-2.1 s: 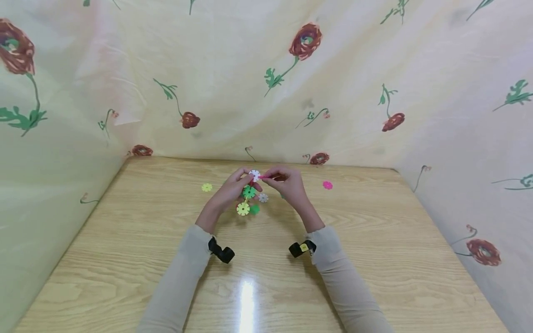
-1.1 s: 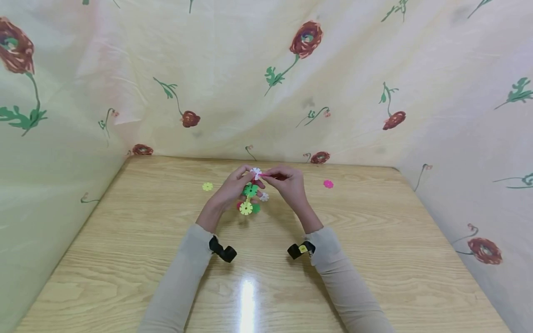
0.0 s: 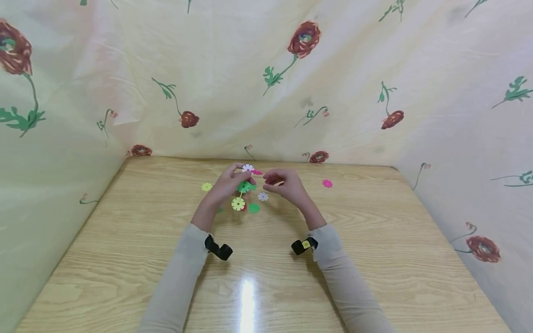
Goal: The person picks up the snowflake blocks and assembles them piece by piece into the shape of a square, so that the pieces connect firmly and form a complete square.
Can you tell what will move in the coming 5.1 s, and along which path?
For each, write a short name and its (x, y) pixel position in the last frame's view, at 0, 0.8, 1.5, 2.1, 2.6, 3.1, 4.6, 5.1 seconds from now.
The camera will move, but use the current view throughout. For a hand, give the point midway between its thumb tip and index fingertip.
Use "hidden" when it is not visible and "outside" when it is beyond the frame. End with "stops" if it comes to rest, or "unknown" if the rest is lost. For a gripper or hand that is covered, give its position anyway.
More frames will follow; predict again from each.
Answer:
white snowflake block: (263, 196) (263, 196) (263, 197) (263, 204) (263, 204) (263, 203) (267, 177) (265, 179)
right hand: (272, 182) (270, 196) (269, 199) (272, 206) (273, 206) (273, 203) (277, 176) (275, 177)

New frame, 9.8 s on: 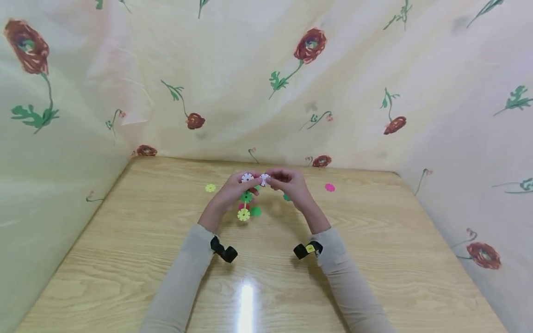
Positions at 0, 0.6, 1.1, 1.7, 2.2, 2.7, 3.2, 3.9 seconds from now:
dark green snowflake block: (286, 197) (286, 197) (288, 196) (278, 193) (272, 180) stops
right hand: (275, 177) (294, 191) (298, 198) (287, 194) (281, 182) stops

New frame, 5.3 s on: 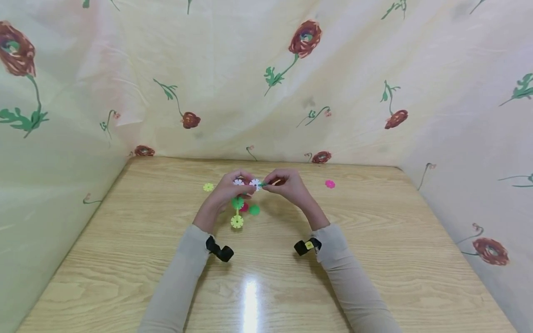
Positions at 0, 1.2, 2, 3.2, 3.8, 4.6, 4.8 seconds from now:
light green snowflake block: (254, 210) (254, 210) (260, 203) (266, 178) stops
right hand: (271, 185) (263, 210) (271, 204) (275, 177) stops

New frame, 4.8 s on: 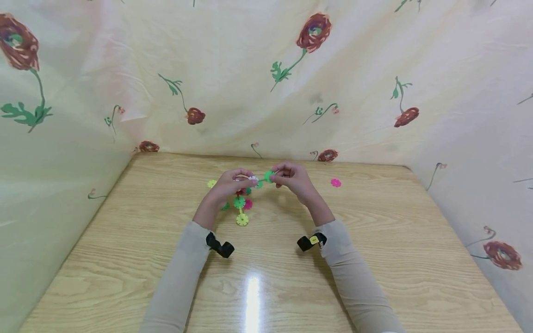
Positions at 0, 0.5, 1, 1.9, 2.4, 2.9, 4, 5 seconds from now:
white snowflake block: (253, 179) (253, 179) (254, 176) (252, 191) stops
right hand: (279, 175) (278, 174) (278, 171) (274, 175) (294, 170) (329, 170) (346, 182) (336, 189)

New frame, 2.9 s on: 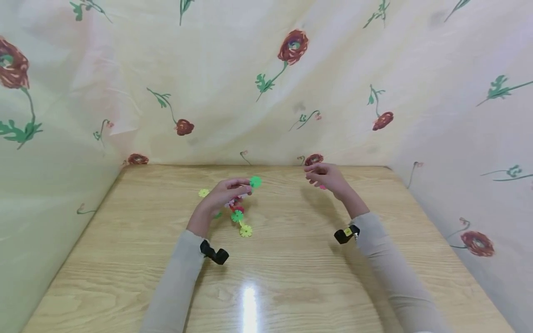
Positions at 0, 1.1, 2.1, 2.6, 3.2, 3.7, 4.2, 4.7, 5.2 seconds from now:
light green snowflake block: (256, 182) (254, 183) (253, 182) (246, 178) (240, 178) (242, 181) (244, 182) (244, 182) (242, 186)
pink snowflake block: (322, 187) (323, 185) (316, 190) (294, 185) (265, 176) (256, 180) (254, 182) (254, 182) (252, 187)
left hand: (259, 186) (258, 186) (257, 185) (253, 182) (249, 185) stops
right hand: (314, 172) (331, 184) (323, 191) (301, 185) (273, 177) (264, 182) (262, 183) (261, 184) (258, 188)

